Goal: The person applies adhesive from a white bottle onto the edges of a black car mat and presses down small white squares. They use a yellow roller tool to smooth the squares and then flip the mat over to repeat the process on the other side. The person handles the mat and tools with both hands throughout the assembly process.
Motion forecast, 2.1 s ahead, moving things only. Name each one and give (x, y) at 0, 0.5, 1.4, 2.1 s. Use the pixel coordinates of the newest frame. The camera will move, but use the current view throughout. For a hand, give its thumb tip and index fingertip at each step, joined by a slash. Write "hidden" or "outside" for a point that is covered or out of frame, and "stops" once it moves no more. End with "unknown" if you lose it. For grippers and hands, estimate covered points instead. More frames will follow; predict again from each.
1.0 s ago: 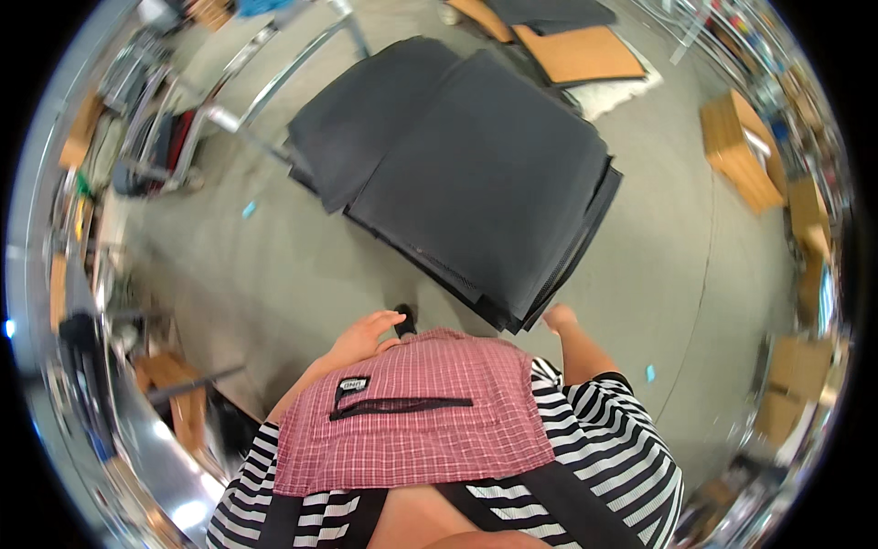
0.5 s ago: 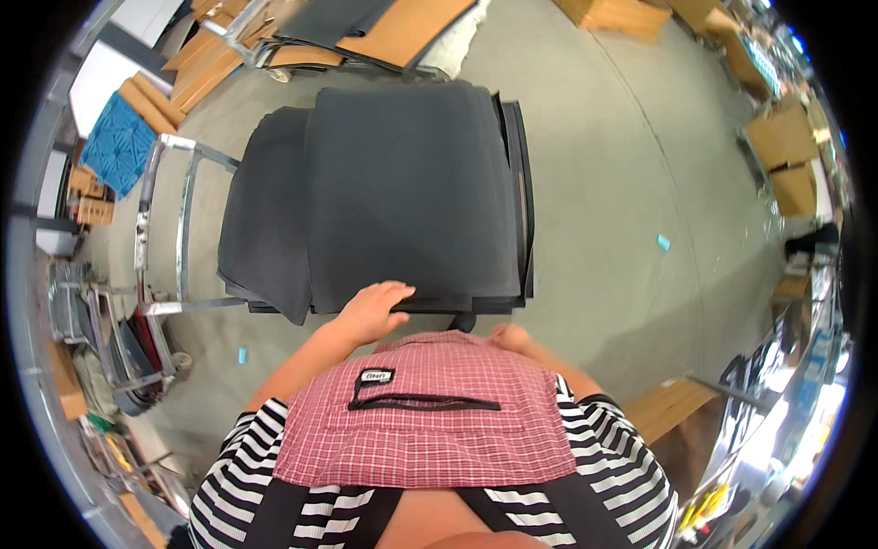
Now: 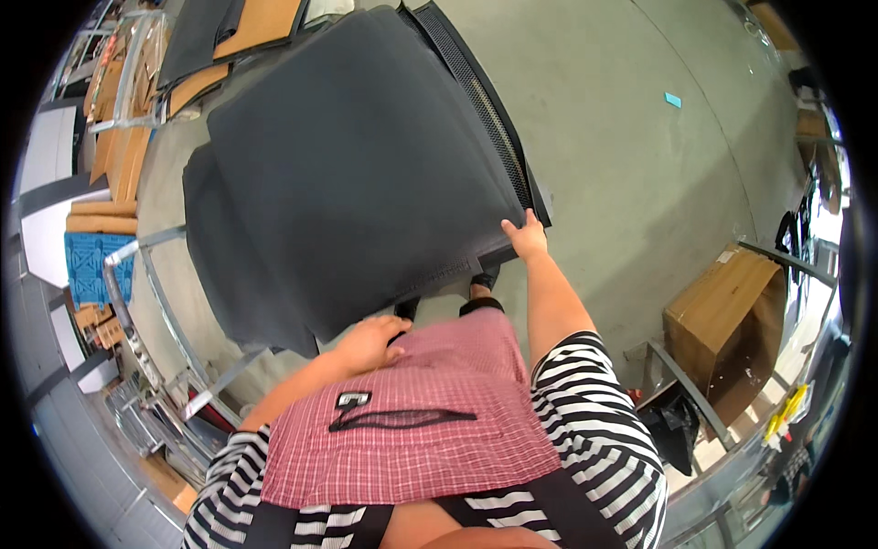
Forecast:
black car mat with gold-striped mesh face: (359, 176) (358, 159) (326, 132) (213, 247)
left hand: (401, 352)/(409, 325) (351, 351)/(361, 325) (238, 228)/(241, 208) (180, 390)/(175, 387)
right hand: (504, 222)/(526, 214) (489, 220)/(514, 214) (485, 419)/(498, 409) (525, 314)/(531, 304)

